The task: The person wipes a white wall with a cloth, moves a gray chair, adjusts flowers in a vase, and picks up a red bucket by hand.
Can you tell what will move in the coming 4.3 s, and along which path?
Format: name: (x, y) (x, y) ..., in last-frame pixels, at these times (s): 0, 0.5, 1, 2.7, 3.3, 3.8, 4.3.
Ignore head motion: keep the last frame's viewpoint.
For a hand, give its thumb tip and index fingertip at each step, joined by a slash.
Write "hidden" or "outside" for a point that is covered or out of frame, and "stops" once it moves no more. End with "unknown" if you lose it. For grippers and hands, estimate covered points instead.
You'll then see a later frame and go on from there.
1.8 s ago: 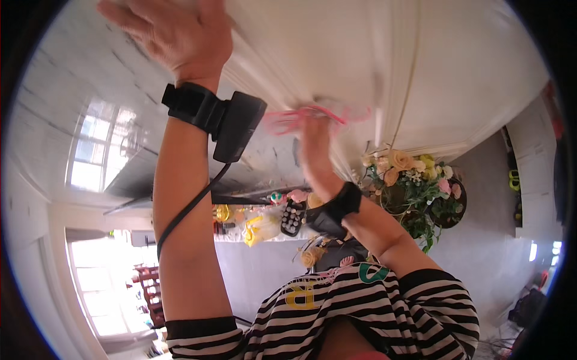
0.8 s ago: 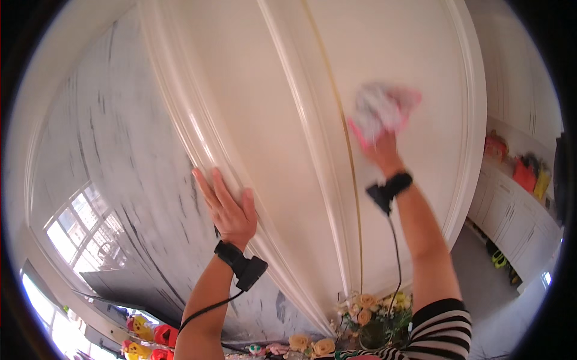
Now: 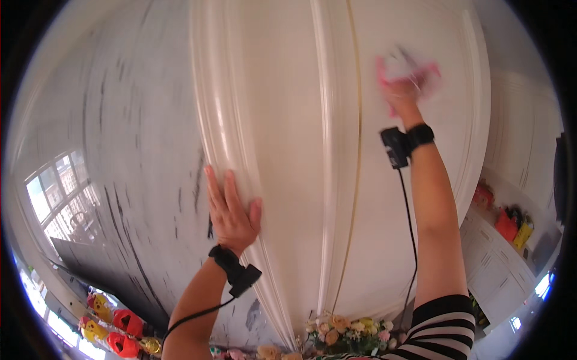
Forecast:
white cloth with pink trim: (408, 74) (361, 261) (287, 200) (441, 222) (370, 131) (361, 98) (350, 63)
left hand: (265, 194)/(237, 167) (257, 191)/(227, 164) (236, 183)/(225, 159) (256, 193)/(229, 167) (257, 193)/(229, 165) (293, 181)/(268, 154) (278, 183)/(254, 155)
right hand: (398, 68)/(411, 55) (346, 265)/(359, 240) (316, 210)/(331, 185) (448, 195)/(440, 191) (354, 149)/(358, 131) (290, 166)/(297, 153) (336, 114)/(336, 97)

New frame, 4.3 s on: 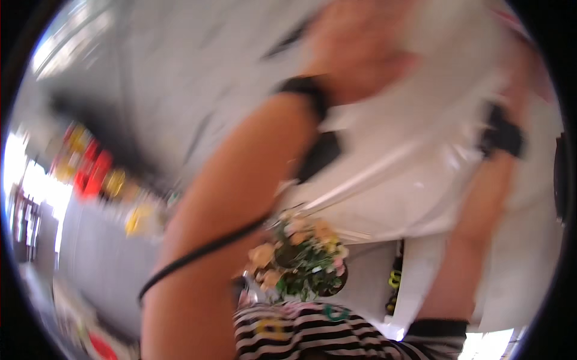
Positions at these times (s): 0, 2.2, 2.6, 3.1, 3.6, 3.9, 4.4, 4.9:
white cloth with pink trim: hidden (307, 195) hidden hidden hidden (437, 213) (372, 311) (250, 314)
left hand: (402, 59)/(399, 5) (403, 55)/(409, 3) (377, 48)/(381, 0) (379, 56)/(381, 8) (374, 44)/outside (394, 45)/outside (363, 42)/outside (242, 286)/(256, 288)
right hand: (480, 54)/(490, 44) (311, 194)/(304, 184) unknown

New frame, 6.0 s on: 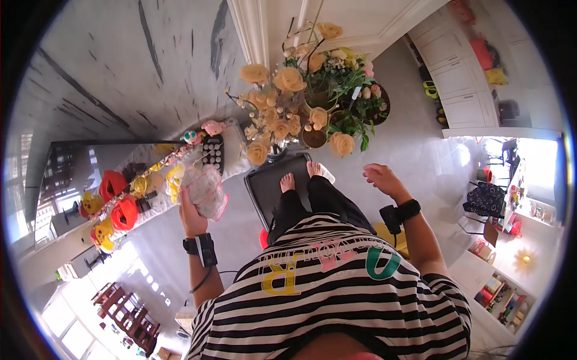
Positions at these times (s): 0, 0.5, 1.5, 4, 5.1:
white cloth with pink trim: (206, 191) (224, 216) (239, 251) (289, 286) (302, 235)
left hand: (181, 186)/(192, 175) (204, 209)/(211, 203) (225, 249)/(231, 243) (276, 289)/(274, 285) (291, 243)/(289, 240)
right hand: (366, 170)/(365, 170) (360, 167)/(360, 166) (340, 205)/(342, 203) (311, 208)/(308, 208) (370, 168)/(368, 167)

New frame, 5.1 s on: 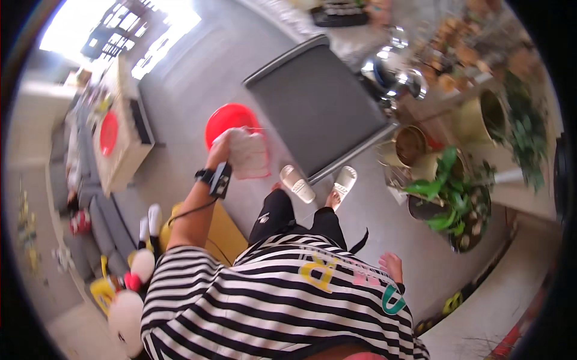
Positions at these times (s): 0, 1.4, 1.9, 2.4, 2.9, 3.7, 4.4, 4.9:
gray chair: (317, 108) (317, 108) (317, 108) (306, 108) (319, 123) (318, 115) (313, 121) (324, 162)
left hand: (230, 133)/(235, 131) (241, 170)/(241, 169) (290, 149)/(287, 146) (227, 117)/(223, 108) (277, 82)/(272, 77) (280, 75)/(272, 78) (279, 77)/(276, 76) (297, 117)/(294, 113)
right hand: (386, 252)/(385, 250) (370, 203)/(371, 205) (378, 171)/(377, 174) (341, 153)/(356, 156) (356, 160)/(369, 171) (355, 156)/(366, 164) (333, 174)/(345, 183) (336, 231)/(345, 241)

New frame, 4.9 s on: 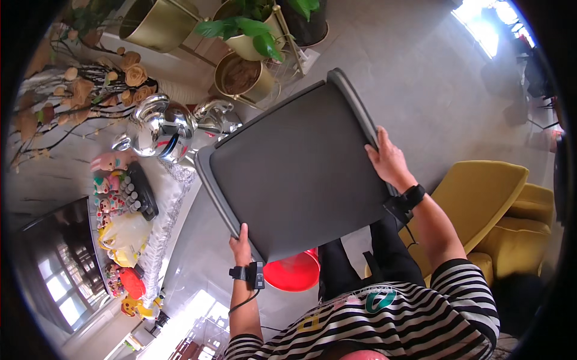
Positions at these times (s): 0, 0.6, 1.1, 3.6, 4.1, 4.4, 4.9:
gray chair: (293, 169) (364, 128) (404, 91) (453, 70) stops
pink artificial rose: hidden hidden hidden (273, 68) (270, 68) (289, 64) (323, 65)
left hand: (244, 223)/(244, 223) (341, 173)/(337, 176) (407, 107)/(395, 99) (281, 74)/(273, 70) (288, 73)/(272, 70) (303, 69)/(291, 66) (322, 68)/(319, 72)
right hand: (368, 144)/(378, 127) (447, 87)/(453, 75) (465, 40)/(468, 33) (463, 21)/(466, 13) unknown

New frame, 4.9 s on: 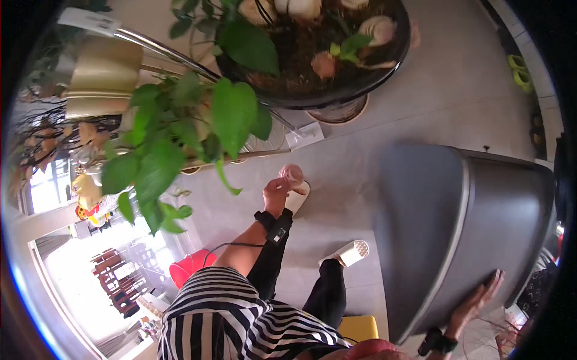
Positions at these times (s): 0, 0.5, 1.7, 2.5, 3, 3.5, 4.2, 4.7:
left hand: (286, 179)/(283, 178) (270, 204)/(280, 190) (43, 173)/(51, 145) (86, 177)/(97, 165) unknown
right hand: (484, 280)/(498, 266) (477, 258)/(493, 246) unknown

